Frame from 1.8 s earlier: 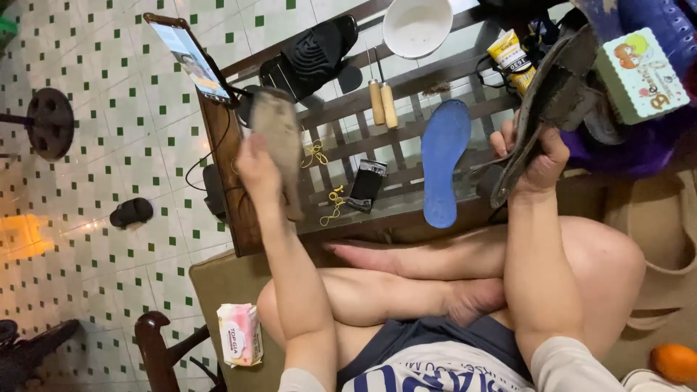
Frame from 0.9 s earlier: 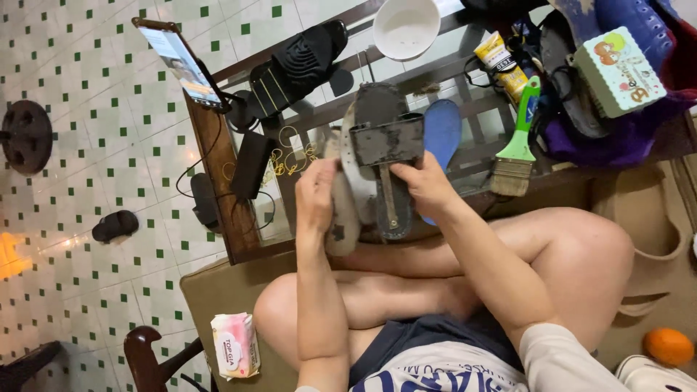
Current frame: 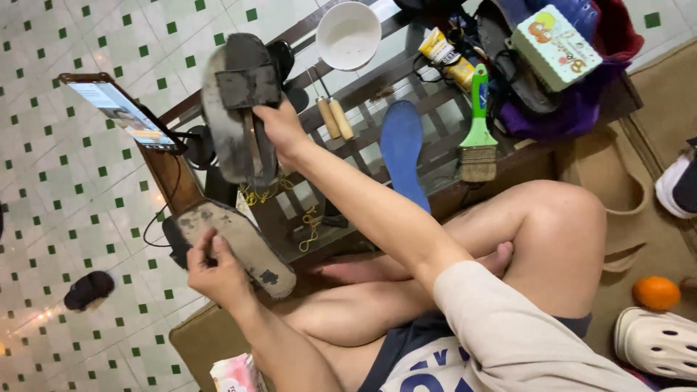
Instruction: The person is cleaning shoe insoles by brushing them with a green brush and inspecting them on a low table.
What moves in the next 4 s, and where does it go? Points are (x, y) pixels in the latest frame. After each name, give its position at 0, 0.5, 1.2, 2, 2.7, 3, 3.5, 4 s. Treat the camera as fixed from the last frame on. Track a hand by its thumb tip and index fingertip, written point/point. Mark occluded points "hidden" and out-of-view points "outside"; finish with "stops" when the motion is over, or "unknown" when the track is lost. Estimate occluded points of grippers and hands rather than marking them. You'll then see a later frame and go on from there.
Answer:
worn beige sole with black edges: (236, 248) (215, 269) (267, 242) (331, 194) (336, 210) (328, 217) (322, 219) (319, 229)
black strapped sandal upper with grey insole: (242, 107) (264, 107) (271, 116) stops
mint green scrub brush with cartoon back: (556, 47) (556, 47) (556, 47) (556, 47) (556, 47) (556, 47) (543, 36) (602, 34)
left hand: (217, 237)/(209, 230) (190, 275)/(159, 282) (236, 233)/(235, 230) (344, 192)/(330, 180) (310, 200)/(328, 201) (301, 209)/(309, 194) (298, 215)/(303, 201) (297, 225)/(303, 210)
right hand: (255, 105)/(261, 91) (287, 119)/(292, 110) (270, 179)/(275, 161) (347, 156)/(338, 154) (605, 184)/(627, 164) (614, 230)/(621, 234) (543, 60)/(562, 25) (614, 40)/(634, 4)

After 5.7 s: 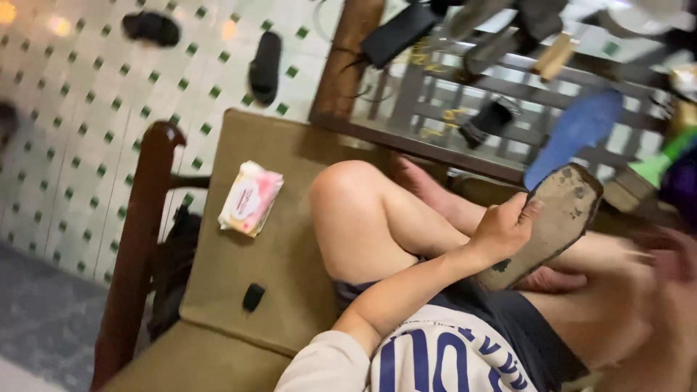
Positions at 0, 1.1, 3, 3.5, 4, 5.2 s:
worn beige sole with black edges: (544, 225) outside (636, 99) (628, 90) (619, 80) outside
left hand: (539, 204)/(519, 218) (620, 140)/(629, 124) (545, 122)/(541, 112) unknown
right hand: (649, 256)/(653, 230) outside outside outside outside outside

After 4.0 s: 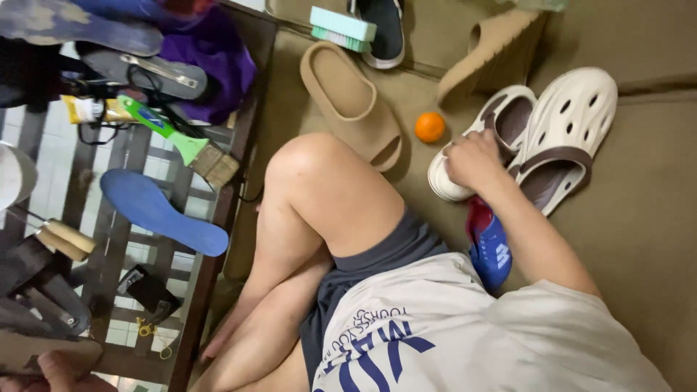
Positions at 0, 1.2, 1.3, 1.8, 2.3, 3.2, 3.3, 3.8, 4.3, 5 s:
worn beige sole with black edges: (33, 354) outside outside outside outside outside outside outside outside outside
green-handled paintbrush: (183, 143) (183, 143) (183, 143) (183, 143) (183, 143) (111, 167) (119, 117) (115, 57) (117, 110) (124, 103)
yellow glue tube: (94, 110) (94, 110) (94, 110) (94, 110) (94, 110) (94, 110) (94, 110) (73, 76) (50, 115) (85, 123)
dark grey sole with metal shank: (144, 70) (144, 70) (124, 73) (84, 69) (41, 75) outside stops
left hand: (57, 337)/(51, 355) (26, 366)/(15, 371) (27, 371)/(18, 374) (3, 379)/(4, 380) (1, 377)/(6, 385) (9, 384)/(16, 386) outside (1, 387)/(6, 390) (31, 383)/(37, 370) (8, 384)/(56, 383)
right hand: (444, 159)/(442, 152) (181, 104)/(183, 85) (163, 107)/(160, 77) (138, 70)/(148, 66) (166, 80)/(162, 51) (144, 171)/(125, 163) (127, 133)/(115, 119) (74, 84)/(101, 89) (101, 128)/(82, 110) (86, 117)/(80, 99)

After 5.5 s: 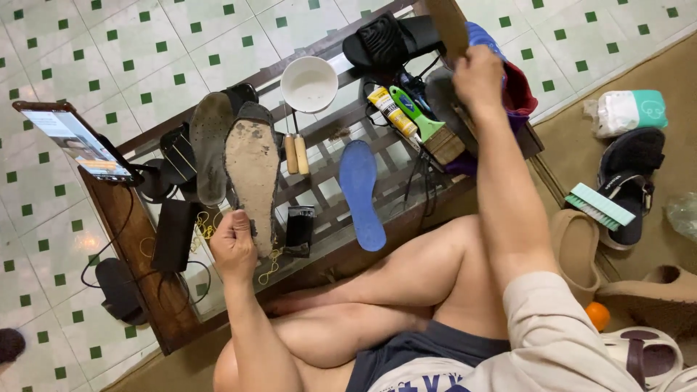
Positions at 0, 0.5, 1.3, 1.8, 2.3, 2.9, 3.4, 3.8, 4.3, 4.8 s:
worn beige sole with black edges: (251, 180) (258, 180) (299, 226) (280, 216) (277, 211) (278, 214) (274, 210) (267, 202) (276, 204) (293, 207)
beige insole with worn blue side: (449, 27) (449, 71) (304, 191) (287, 185) (292, 190) (296, 208) (295, 202) (297, 199) (283, 182) (294, 178)
left hand: (239, 213)/(244, 238) (249, 216)/(263, 219) (298, 204)/(306, 191) (259, 200)/(289, 178) (254, 205)/(282, 180) (253, 220)/(292, 174) (260, 213)/(304, 174) (250, 216)/(289, 176) (269, 218)/(308, 176) (270, 202)/(312, 183)
right hand: (462, 61)/(459, 66) (450, 78)/(464, 64) (319, 190)/(318, 185) (312, 210)/(293, 198) (323, 198)/(316, 185) (311, 207)/(305, 204) (312, 202)/(304, 195) (317, 202)/(310, 197) (315, 219)/(294, 202) (318, 212)/(289, 197)

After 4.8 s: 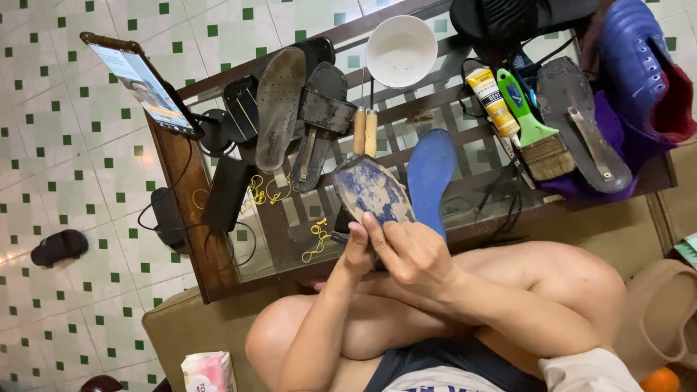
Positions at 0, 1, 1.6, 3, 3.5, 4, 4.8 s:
worn beige sole with black edges: (357, 212) (334, 214) (334, 216) (365, 236) (284, 202) (273, 190) (281, 194)
beige insole with worn blue side: (376, 199) (340, 205) (339, 207) (348, 193) (430, 137) (388, 162) (368, 216)
left hand: (333, 202)/(384, 188) (293, 195)/(340, 171) (295, 197)/(336, 173) (341, 220)/(331, 198) (279, 186)/(293, 171) (284, 193)/(227, 179) (348, 207)/(304, 157)
right hand: (393, 241)/(361, 214) (385, 222)/(372, 202) (364, 238)/(373, 203) (376, 233)/(375, 181) (421, 189)/(402, 189) (396, 194)/(386, 200) (390, 253)/(374, 248)

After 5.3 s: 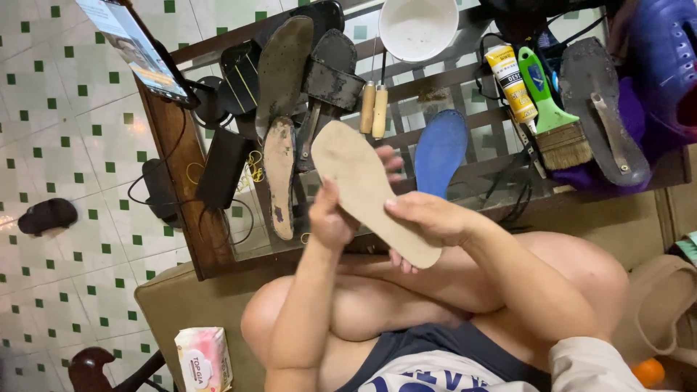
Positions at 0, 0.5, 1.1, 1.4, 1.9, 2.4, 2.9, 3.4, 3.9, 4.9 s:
beige insole with worn blue side: (372, 193) (374, 217) (399, 256) (392, 251) (381, 250) (342, 222) (341, 218) (400, 244) (385, 217) (303, 221)
green-handled paintbrush: (550, 111) (550, 111) (550, 111) (550, 111) (550, 111) (539, 100) (669, 71) (488, 133) (503, 122) (500, 129)
left hand: (320, 173)/(357, 135) (326, 165)/(386, 161) (377, 193)/(430, 217) (372, 184)/(417, 196) (354, 204)/(410, 210) (301, 172)/(360, 157) (303, 167)/(359, 157) (374, 186)/(422, 184) (350, 172)/(403, 173) (290, 244)/(259, 191)
right hand: (386, 205)/(381, 234) (369, 256)/(344, 200) (408, 157)/(415, 109) (389, 188)/(383, 134) (424, 143)/(431, 100) (531, 126)/(557, 110) (644, 109)/(659, 101) (463, 152)/(477, 149) (466, 136)/(483, 123) (504, 139)/(508, 134)

